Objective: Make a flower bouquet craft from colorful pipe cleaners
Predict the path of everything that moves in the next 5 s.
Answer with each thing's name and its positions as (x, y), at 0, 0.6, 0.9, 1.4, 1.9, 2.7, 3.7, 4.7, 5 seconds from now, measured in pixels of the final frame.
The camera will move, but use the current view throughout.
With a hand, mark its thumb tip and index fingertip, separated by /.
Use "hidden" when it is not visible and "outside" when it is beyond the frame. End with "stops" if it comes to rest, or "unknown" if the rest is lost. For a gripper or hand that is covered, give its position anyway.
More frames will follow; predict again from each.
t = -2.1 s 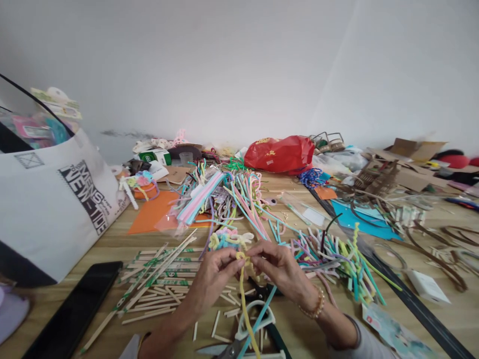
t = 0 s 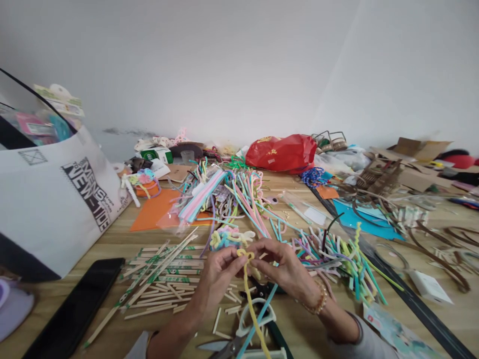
yellow pipe cleaner: (245, 274) (248, 278) (252, 282) (249, 273) (250, 273) (247, 273) (253, 258) (246, 260) (247, 271)
left hand: (251, 257)/(246, 271) (255, 263)/(253, 278) (256, 269)/(256, 281) (249, 271)/(249, 284) (257, 272)/(256, 285) (251, 261)/(251, 266) (249, 259)/(246, 266) (248, 263)/(248, 273) (252, 266)/(246, 271)
right hand: (250, 263)/(245, 256) (255, 266)/(250, 271) (256, 268)/(252, 275) (254, 263)/(255, 274) (257, 271)/(258, 273) (256, 263)/(254, 260) (260, 255)/(253, 259) (251, 264)/(250, 265) (250, 263)/(250, 267)

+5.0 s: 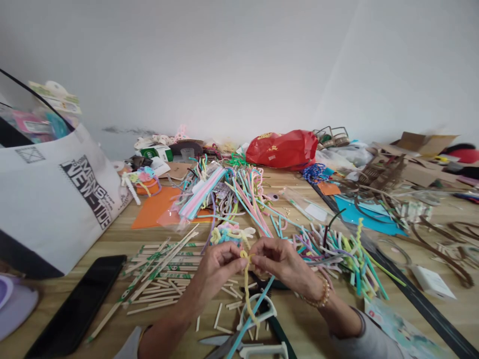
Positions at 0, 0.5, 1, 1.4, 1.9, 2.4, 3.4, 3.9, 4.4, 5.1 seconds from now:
yellow pipe cleaner: (246, 267) (247, 271) (246, 266) (246, 254) (251, 264) (249, 265) (247, 258) (248, 251) (244, 253) (246, 262)
left hand: (252, 262)/(246, 268) (251, 266)/(248, 272) (250, 259)/(250, 268) (247, 259)/(247, 270) (245, 266)/(250, 278) (256, 265)/(250, 269) (244, 252)/(242, 249) (243, 270)/(256, 271) (242, 256)/(244, 266) (252, 260)/(246, 261)
right hand: (250, 260)/(250, 263) (249, 263)/(252, 268) (252, 254)/(251, 261) (253, 248)/(254, 276) (248, 260)/(253, 270) (256, 267)/(256, 275) (253, 267)/(249, 267) (251, 253)/(248, 260) (248, 258)/(247, 261) (246, 259)/(250, 265)

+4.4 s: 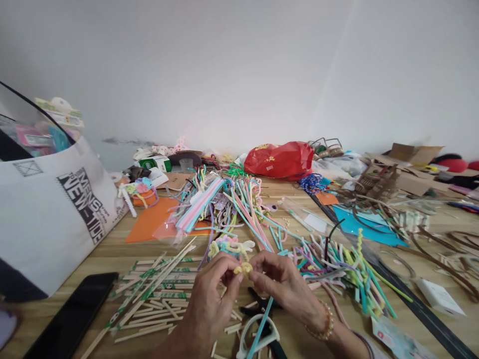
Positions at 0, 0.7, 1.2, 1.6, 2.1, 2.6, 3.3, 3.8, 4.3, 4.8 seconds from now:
yellow pipe cleaner: (244, 268) (246, 278) (246, 278) (246, 277) (245, 277) (246, 277) (247, 277) (246, 272) stops
left hand: (242, 272)/(244, 284) (252, 276)/(246, 277) (251, 271)/(243, 282) (253, 272)/(245, 277) (255, 274)/(248, 282) (252, 274)/(248, 285) (252, 277)/(254, 281) (252, 271)/(246, 284) (249, 271)/(245, 282) (247, 270)/(243, 287)

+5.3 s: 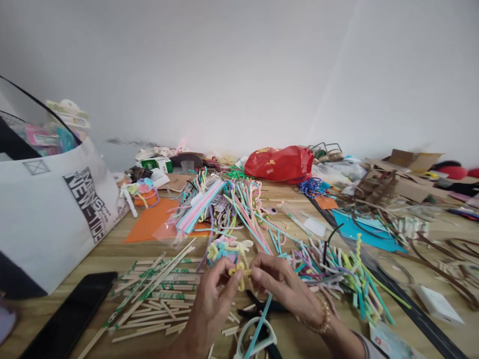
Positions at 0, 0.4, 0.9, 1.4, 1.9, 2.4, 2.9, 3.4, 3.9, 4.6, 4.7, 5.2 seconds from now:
yellow pipe cleaner: (241, 271) (245, 277) (246, 283) (248, 281) (250, 285) (246, 276) (243, 274) (242, 266) (245, 274) stops
left hand: (244, 272)/(240, 284) (244, 280)/(245, 289) (254, 281)/(250, 292) (255, 281)/(247, 296) (256, 289)/(250, 307) (254, 277)/(250, 290) (248, 272)/(247, 283) (243, 268)/(242, 266) (249, 274)/(248, 273) (248, 273)/(245, 277) (248, 273)/(244, 275) (245, 271)/(242, 273)
right hand: (250, 275)/(251, 283) (248, 276)/(249, 286) (254, 285)/(255, 292) (252, 280)/(252, 284) (252, 285)/(255, 286) (250, 276)/(250, 278) (251, 275)/(255, 284) (243, 286)/(250, 283) (255, 272)/(259, 284) (252, 284)/(250, 280) (253, 283)/(248, 280) (252, 280)/(250, 285)

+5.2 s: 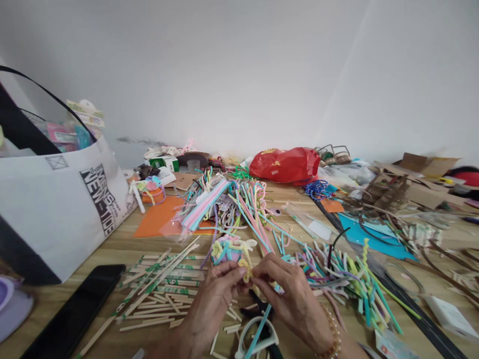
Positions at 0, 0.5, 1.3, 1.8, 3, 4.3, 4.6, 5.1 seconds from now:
yellow pipe cleaner: (246, 270) (246, 268) (246, 271) (253, 275) (249, 275) (249, 274) (251, 281) (252, 290)
left hand: (249, 270)/(245, 271) (249, 271)/(244, 267) (244, 267)/(241, 266) (255, 280)/(255, 286) (252, 277)/(247, 281) (252, 277)/(252, 279) (245, 280)/(254, 288) (260, 296)/(254, 300)
right hand: (255, 279)/(253, 284) (256, 279)/(252, 285) (258, 280)/(252, 279) (259, 268)/(258, 275) (253, 274)/(252, 282) (259, 266)/(258, 283) (255, 275)/(258, 287) (260, 291)/(260, 299)

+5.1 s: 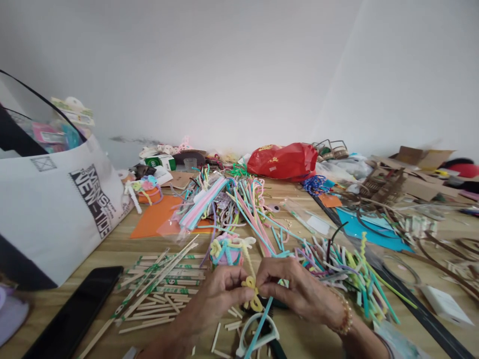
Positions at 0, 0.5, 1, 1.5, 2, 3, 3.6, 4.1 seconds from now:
yellow pipe cleaner: (251, 288) (256, 283) (252, 293) (252, 275) (249, 274) (249, 272) (248, 278) (252, 280)
left hand: (260, 294)/(253, 298) (264, 283)/(255, 288) (256, 295)/(250, 302) (256, 288)/(255, 273) (254, 276)/(249, 277) (254, 278)/(247, 272) (253, 280)/(245, 282) (258, 284)/(250, 282)
right hand: (260, 289)/(260, 297) (260, 282)/(259, 282) (259, 287)/(259, 296) (258, 269)/(259, 278) (256, 274)/(256, 282) (257, 274)/(256, 279) (254, 279)/(250, 284) (258, 279)/(251, 281)

